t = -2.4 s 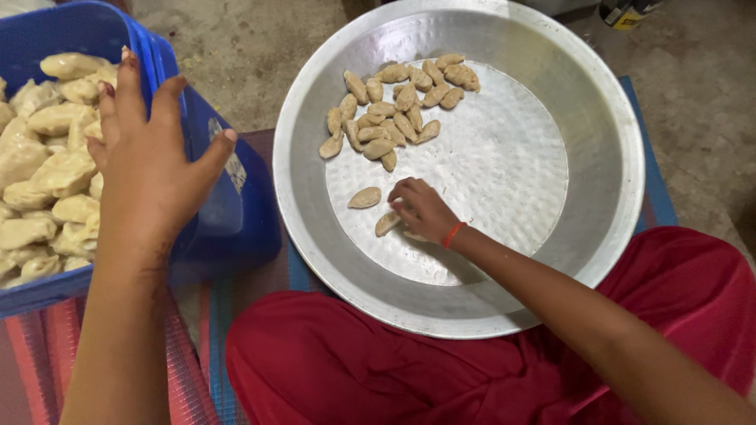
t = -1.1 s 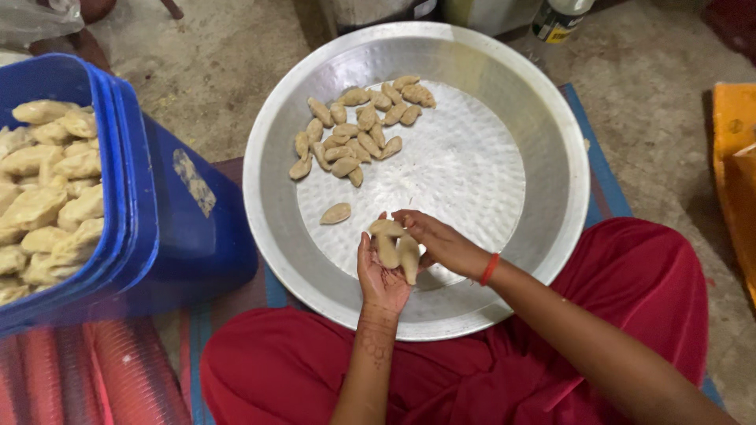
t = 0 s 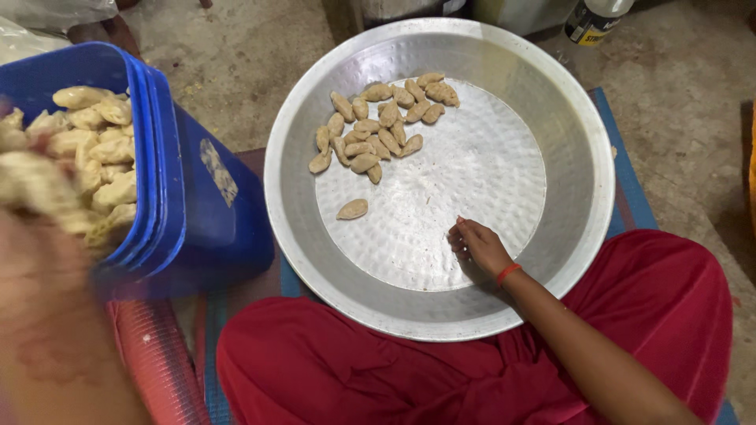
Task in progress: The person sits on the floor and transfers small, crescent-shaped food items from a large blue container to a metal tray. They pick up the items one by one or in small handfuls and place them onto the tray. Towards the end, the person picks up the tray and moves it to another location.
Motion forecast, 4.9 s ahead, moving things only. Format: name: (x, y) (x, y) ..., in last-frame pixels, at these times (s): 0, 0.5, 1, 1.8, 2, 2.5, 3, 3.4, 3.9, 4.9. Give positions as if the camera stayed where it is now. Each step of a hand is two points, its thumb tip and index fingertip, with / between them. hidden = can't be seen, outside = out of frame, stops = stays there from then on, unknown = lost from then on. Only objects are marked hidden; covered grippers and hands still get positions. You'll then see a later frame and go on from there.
dough dumpling: (352, 209) (352, 209) (352, 209) (365, 227) (365, 240) stops
left hand: outside (48, 113)/(7, 90) (186, 120)/(104, 30) (189, 113)/(122, 44) (184, 112)/(120, 44) (187, 110)/(122, 43) (193, 117)/(136, 52) (189, 115)/(133, 51) (188, 113)/(128, 44) (188, 113)/(134, 49)
right hand: (459, 220)/(451, 237) (455, 226)/(450, 236) (404, 192)/(405, 190) (376, 217)/(365, 188) (406, 199)/(401, 176) (409, 169)/(415, 142) (377, 150)/(378, 134) (393, 180)/(368, 170) (418, 165)/(406, 168) (422, 142)/(422, 140)

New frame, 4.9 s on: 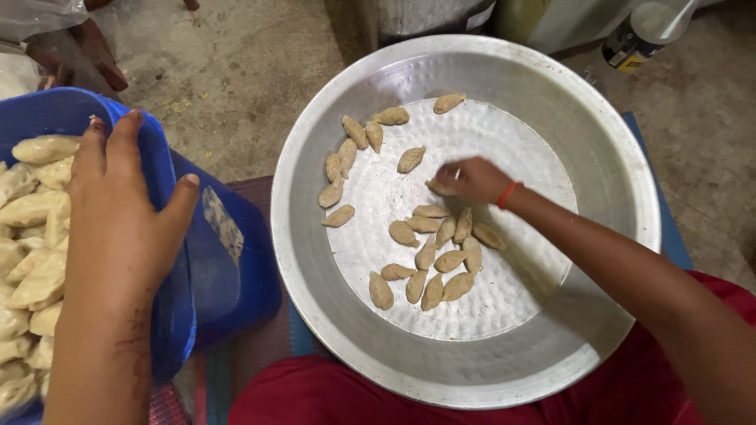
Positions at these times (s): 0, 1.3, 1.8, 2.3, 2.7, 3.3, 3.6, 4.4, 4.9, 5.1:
cracked dough dumpling: hidden (545, 282) (542, 245) (521, 206) (552, 194) stops
small dough dumpling: (441, 187) (473, 191) stops
clump of dough dumplings: hidden hidden hidden hidden hidden hidden hidden (557, 153) (552, 168) (552, 173)
left hand: (192, 184)/(126, 113) (179, 184)/(113, 118) (181, 181)/(112, 117) (189, 180)/(124, 116) (186, 179)/(125, 116) (179, 174)/(146, 149) (177, 171)/(160, 164) (180, 174)/(138, 131) (165, 167)/(181, 192) (177, 168)/(182, 181)
right hand: (441, 182)/(440, 177) (521, 270)/(554, 278) (564, 242)/(520, 243) (519, 217)/(521, 209) (549, 207)/(563, 191) (644, 173)/(656, 159) (637, 163)/(641, 164) (550, 175)/(555, 142) (578, 178)/(569, 156) (560, 184)/(545, 159)

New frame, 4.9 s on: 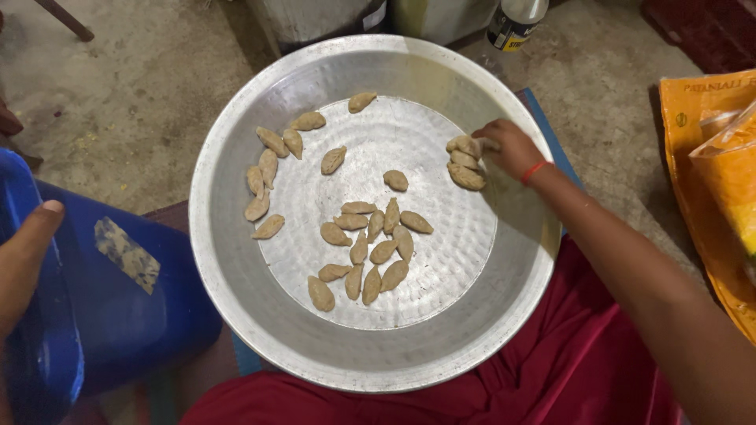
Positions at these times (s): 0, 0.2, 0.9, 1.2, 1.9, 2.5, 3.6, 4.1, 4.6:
small dough dumpling: (396, 181) (396, 181) (396, 181) (386, 182) (328, 219) hidden hidden hidden hidden
left hand: (55, 209)/(83, 232) (66, 207)/(78, 220) (54, 210)/outside (52, 213)/outside (72, 215)/outside (66, 219)/outside (80, 201)/(6, 151) unknown
right hand: (486, 155)/(475, 137) (471, 163)/(454, 142) (462, 149)/(459, 141) (382, 189)/(385, 173) (339, 96)/(351, 83) (295, 266)/(270, 242) (292, 221)/(285, 199) (356, 249)/(353, 223) (404, 294)/(390, 243)

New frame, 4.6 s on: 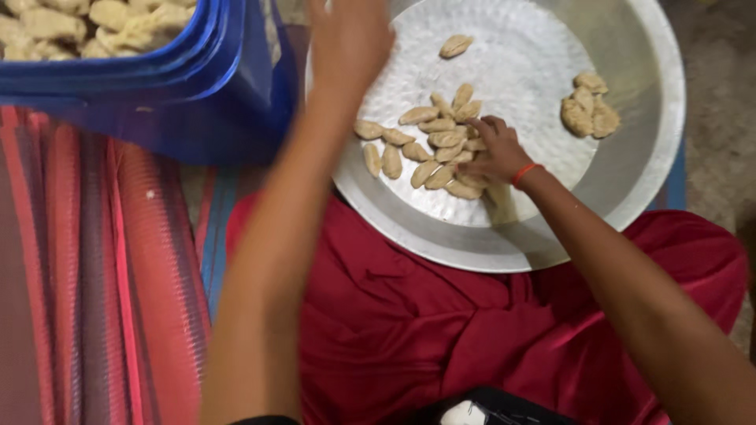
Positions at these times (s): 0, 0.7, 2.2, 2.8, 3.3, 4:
handful of dough dumplings: hidden hidden (501, 197) (504, 173) (500, 138) (499, 135)
left hand: (413, 55)/(406, 2) (433, 163)/(418, 131) (450, 153)/(451, 128) (485, 160)/(486, 142) (475, 125)/(487, 125) (483, 132)/(485, 119)
right hand: (458, 170)/(468, 120) (465, 180)/(489, 133) (510, 170)/(512, 160) (499, 182)/(499, 167) (544, 121)/(516, 113) (538, 125)/(529, 119)

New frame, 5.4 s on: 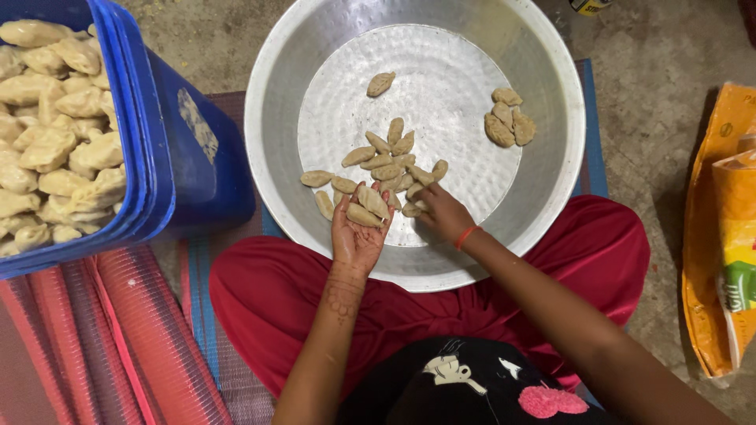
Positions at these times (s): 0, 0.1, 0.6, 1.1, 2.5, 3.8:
handful of dough dumplings: (367, 208) (365, 208) (127, 96) hidden hidden hidden
dough dumpling: (412, 210) (409, 210) (409, 208) (411, 210) (1, 165) hidden
handful of dough dumplings: hidden hidden hidden hidden (374, 213) (404, 227)
left hand: (344, 197)/(363, 182) (346, 197)/(364, 184) (156, 100)/(126, 66) (340, 154)/(329, 129) outside (376, 198)/(375, 186)
right hand: (420, 215)/(415, 197) (420, 219)/(410, 200) (420, 224)/(406, 198) (415, 222)/(415, 205) (412, 205)/(399, 201) (401, 226)/(395, 208)

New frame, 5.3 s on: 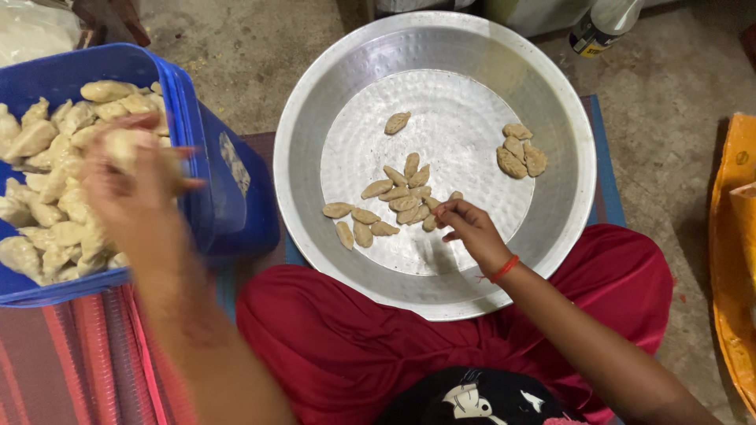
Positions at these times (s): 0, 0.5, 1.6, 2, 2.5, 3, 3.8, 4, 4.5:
handful of dough dumplings: hidden (430, 205) (439, 223) (458, 210) (435, 236) (423, 239) (72, 171) hidden hidden
left hand: (140, 137)/(137, 129) (268, 173)/(245, 153) (402, 229)/(410, 225) (396, 235)/(401, 229) (399, 237)/(409, 234) (402, 226)/(423, 223) (53, 166)/(80, 145) (32, 183)/(41, 174) (343, 191)/(333, 168)
right hand: (444, 210)/(434, 213) (449, 200)/(446, 196) (440, 216)/(430, 214) (450, 200)/(449, 199) (437, 246)/(434, 233) (428, 235)/(424, 226) (447, 211)/(437, 209) (457, 207)/(450, 208) (444, 222)/(442, 211)

